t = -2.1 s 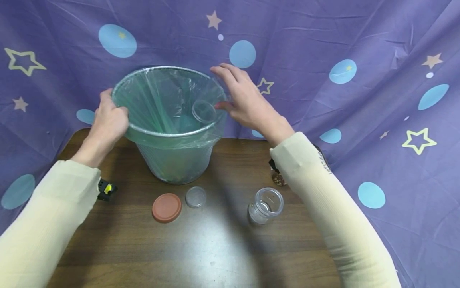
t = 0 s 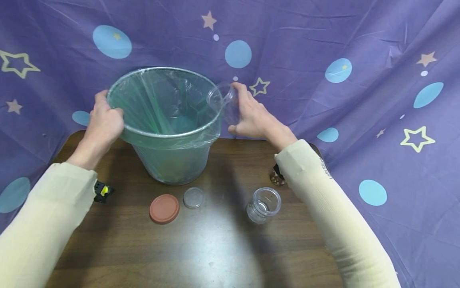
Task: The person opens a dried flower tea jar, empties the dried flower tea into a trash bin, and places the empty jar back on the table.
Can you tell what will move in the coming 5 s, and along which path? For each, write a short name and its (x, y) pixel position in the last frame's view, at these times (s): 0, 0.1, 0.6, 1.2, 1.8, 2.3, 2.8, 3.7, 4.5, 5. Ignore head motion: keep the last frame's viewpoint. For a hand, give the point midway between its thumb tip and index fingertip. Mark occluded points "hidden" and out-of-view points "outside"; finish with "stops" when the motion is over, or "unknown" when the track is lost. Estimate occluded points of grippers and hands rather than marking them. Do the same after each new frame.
empty clear plastic jar: (227, 106) (228, 106) (240, 102) (253, 105) (262, 113) (268, 121) (266, 132) (259, 150) (255, 160) (253, 166)
right hand: (226, 107) (226, 108) (234, 102) (246, 103) (255, 104) (261, 112) (260, 125) (254, 142) unknown

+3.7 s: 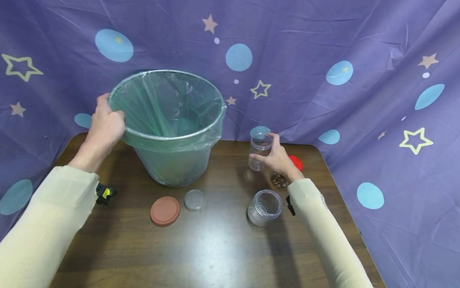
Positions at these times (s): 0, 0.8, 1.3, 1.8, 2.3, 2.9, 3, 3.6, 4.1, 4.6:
empty clear plastic jar: (259, 152) (256, 162) (254, 167) (252, 171) stops

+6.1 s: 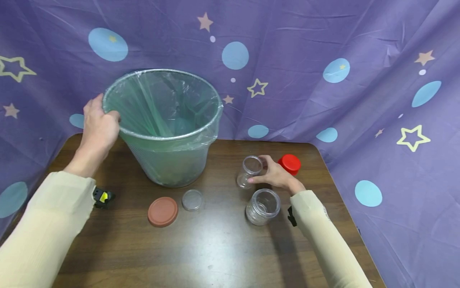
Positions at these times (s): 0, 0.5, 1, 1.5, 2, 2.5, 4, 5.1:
left hand: (101, 101) (106, 98) (93, 93) (105, 92) (138, 101) (177, 120) (232, 164) (221, 167)
right hand: (249, 168) (249, 168) (251, 163) (252, 159) (253, 154) (258, 154) (287, 165) (281, 174)

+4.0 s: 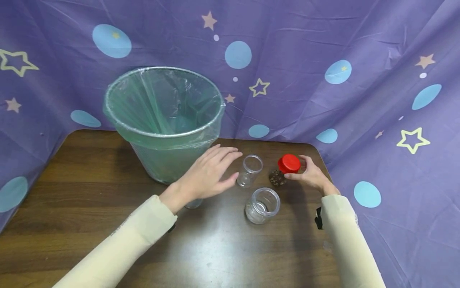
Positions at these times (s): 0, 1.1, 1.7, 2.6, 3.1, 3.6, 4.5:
clear jar of dried flower tea: (280, 174) (280, 173) (279, 173) (279, 175) (282, 176) (289, 170) (277, 159)
bright red screw lid: (290, 163) (288, 164) (286, 164) (282, 163) (282, 163) (286, 157) (266, 149)
left hand: (233, 163) (222, 166) (220, 166) (219, 168) (218, 168) (218, 169) (224, 165)
right hand: (287, 165) (281, 174) (278, 175) (276, 173) (278, 173) (283, 167) (265, 160)

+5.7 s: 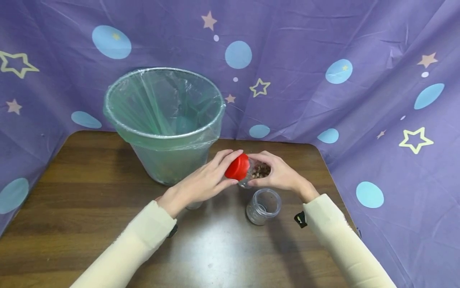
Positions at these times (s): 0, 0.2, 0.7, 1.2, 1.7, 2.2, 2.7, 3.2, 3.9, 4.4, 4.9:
clear jar of dried flower tea: (254, 169) (253, 170) (248, 173) (243, 182) (238, 186) (235, 188) (233, 186) (240, 185) (243, 188) (241, 188) (238, 185)
bright red screw lid: (237, 166) (234, 168) (231, 168) (227, 176) (223, 179) (221, 180) (220, 176) (224, 178) (226, 182) (224, 182) (222, 179)
left hand: (234, 167) (232, 168) (231, 167) (227, 176) (222, 177) (219, 176) (218, 170) (226, 179) (227, 185) (226, 183) (225, 177)
right hand: (242, 170) (240, 171) (236, 177) (233, 186) (226, 190) (222, 192) (222, 188) (228, 187) stops

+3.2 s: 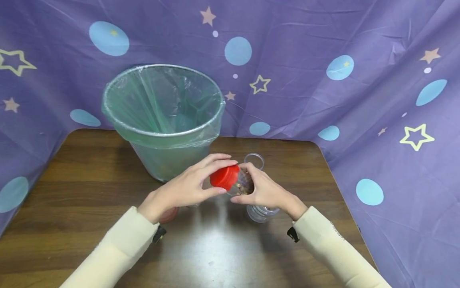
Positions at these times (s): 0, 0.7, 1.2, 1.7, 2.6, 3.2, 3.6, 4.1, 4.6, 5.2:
left hand: (226, 177) (227, 183) (226, 181) (225, 175) (218, 185) (219, 179) (219, 173) (220, 181) stops

